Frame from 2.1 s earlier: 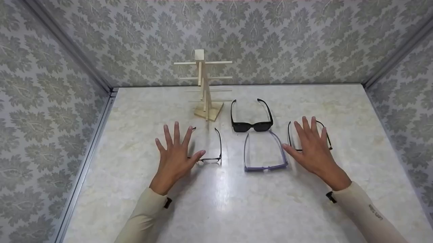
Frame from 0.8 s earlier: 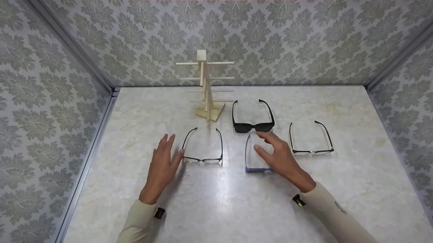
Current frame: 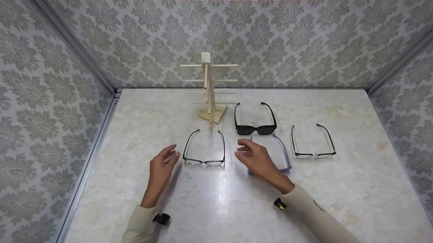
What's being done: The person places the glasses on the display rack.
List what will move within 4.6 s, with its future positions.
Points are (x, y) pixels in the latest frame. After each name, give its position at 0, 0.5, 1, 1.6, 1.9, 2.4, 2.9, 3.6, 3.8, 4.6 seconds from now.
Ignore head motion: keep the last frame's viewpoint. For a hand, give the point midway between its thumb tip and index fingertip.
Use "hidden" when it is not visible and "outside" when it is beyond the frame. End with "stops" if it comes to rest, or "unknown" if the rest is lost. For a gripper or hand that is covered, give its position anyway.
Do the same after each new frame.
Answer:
thin black-framed eyeglasses: (204, 162) (204, 162) (204, 162) (204, 162) (204, 162) (207, 160) (212, 155) (214, 143) (214, 140) (211, 130)
left hand: (174, 147) (177, 151) (181, 152) (182, 153) (184, 154) (185, 149) (189, 145) (192, 133) (191, 130) (191, 121)
right hand: (232, 147) (225, 150) (223, 151) (219, 152) (219, 152) (221, 148) (227, 144) (230, 129) (230, 127) (227, 118)

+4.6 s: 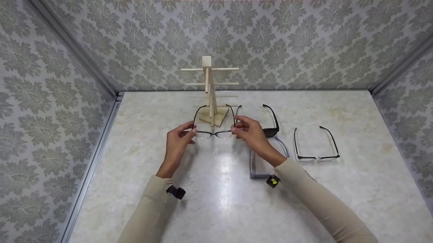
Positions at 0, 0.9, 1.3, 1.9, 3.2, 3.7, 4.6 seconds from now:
thin black-framed eyeglasses: (213, 134) (211, 123) stops
left hand: (192, 125) (191, 114) (191, 113) (193, 112) (188, 128) (202, 139) (230, 158)
right hand: (228, 122) (226, 112) (225, 111) (226, 110) (249, 122) (267, 132) (285, 155)

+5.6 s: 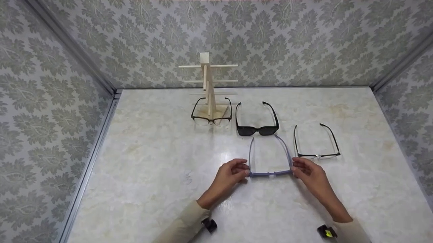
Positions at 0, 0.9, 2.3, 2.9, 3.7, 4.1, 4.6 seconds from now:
purple-framed glasses: (271, 174) (271, 176) (257, 170) (248, 160) (239, 152) (232, 148) (224, 142)
left hand: (245, 166) (247, 164) (232, 158) (222, 150) (212, 143) (206, 140) (198, 133)
right hand: (287, 162) (287, 163) (274, 159) (265, 149) (256, 140) (250, 136) (243, 129)

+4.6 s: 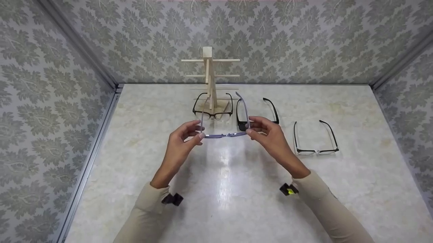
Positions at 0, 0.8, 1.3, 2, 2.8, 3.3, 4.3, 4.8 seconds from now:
purple-framed glasses: (225, 136) (219, 125) (214, 116) (212, 106) stops
left hand: (200, 126) (194, 117) (190, 108) (188, 99) (187, 97) (187, 97) (176, 103) (194, 121)
right hand: (244, 124) (237, 113) (233, 105) (229, 98) (227, 98) (227, 98) (243, 105) (258, 113)

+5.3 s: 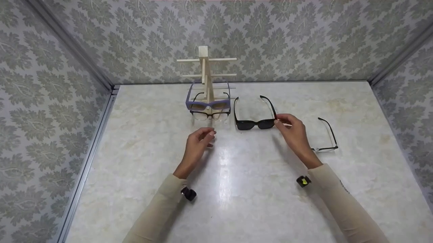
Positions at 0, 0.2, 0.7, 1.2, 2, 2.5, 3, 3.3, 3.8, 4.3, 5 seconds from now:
black sunglasses: (256, 124) (256, 124) (256, 124) (261, 118) (261, 118) (265, 123) (265, 127) (263, 130) (261, 131) (267, 132) hidden
left hand: (210, 130) (216, 131) (227, 126) (233, 122) (235, 120) (235, 121) (235, 122) (236, 123) (232, 124) (228, 122) (217, 118)
right hand: (271, 117) (274, 117) (273, 116) (271, 115) (272, 117) (274, 120) (276, 124) (277, 126) (277, 126) (276, 124) (269, 119)

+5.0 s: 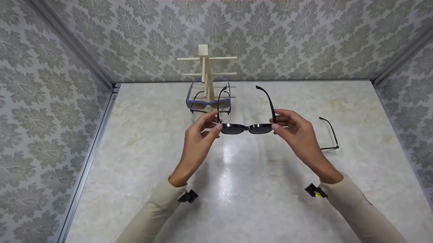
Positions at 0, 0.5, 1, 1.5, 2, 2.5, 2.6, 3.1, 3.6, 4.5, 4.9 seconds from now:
black sunglasses: (246, 128) (239, 125) (230, 123) (222, 117) (216, 109) (212, 103) (211, 102) (208, 94) (206, 92) stops
left hand: (216, 117) (207, 116) (198, 114) (190, 107) (186, 99) (182, 92) (182, 91) (180, 83) (177, 79) stops
right hand: (269, 118) (261, 114) (253, 111) (245, 105) (238, 97) (234, 93) (233, 92) (230, 86) (228, 83) stops

